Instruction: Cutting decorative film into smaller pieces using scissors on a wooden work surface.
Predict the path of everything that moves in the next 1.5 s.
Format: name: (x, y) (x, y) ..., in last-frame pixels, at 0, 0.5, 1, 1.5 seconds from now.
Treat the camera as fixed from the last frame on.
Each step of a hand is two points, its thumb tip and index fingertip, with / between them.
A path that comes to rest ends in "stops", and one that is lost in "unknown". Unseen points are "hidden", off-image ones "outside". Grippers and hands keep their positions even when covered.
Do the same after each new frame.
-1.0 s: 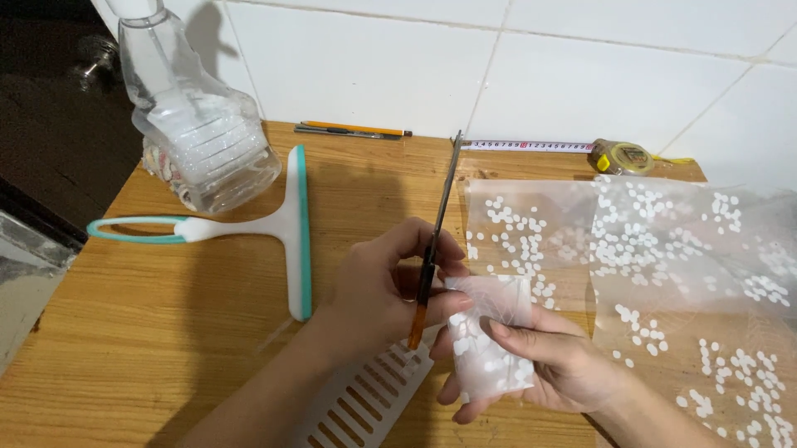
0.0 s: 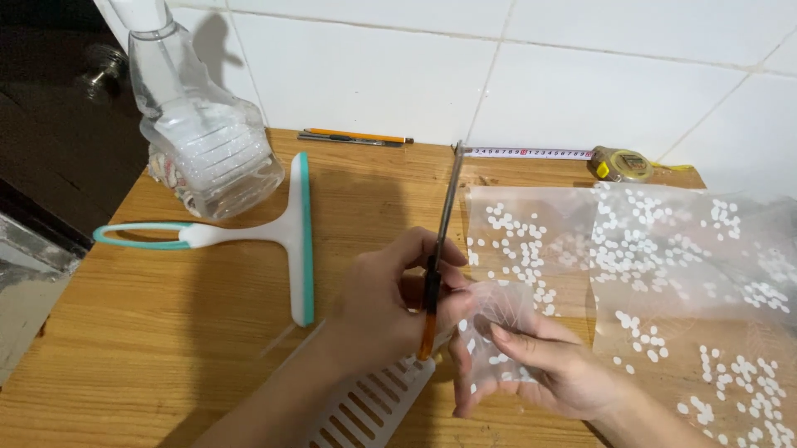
right hand: (493, 336)/(452, 329) (535, 285)/(443, 321) (533, 282)/(447, 310) (534, 283)/(442, 310)

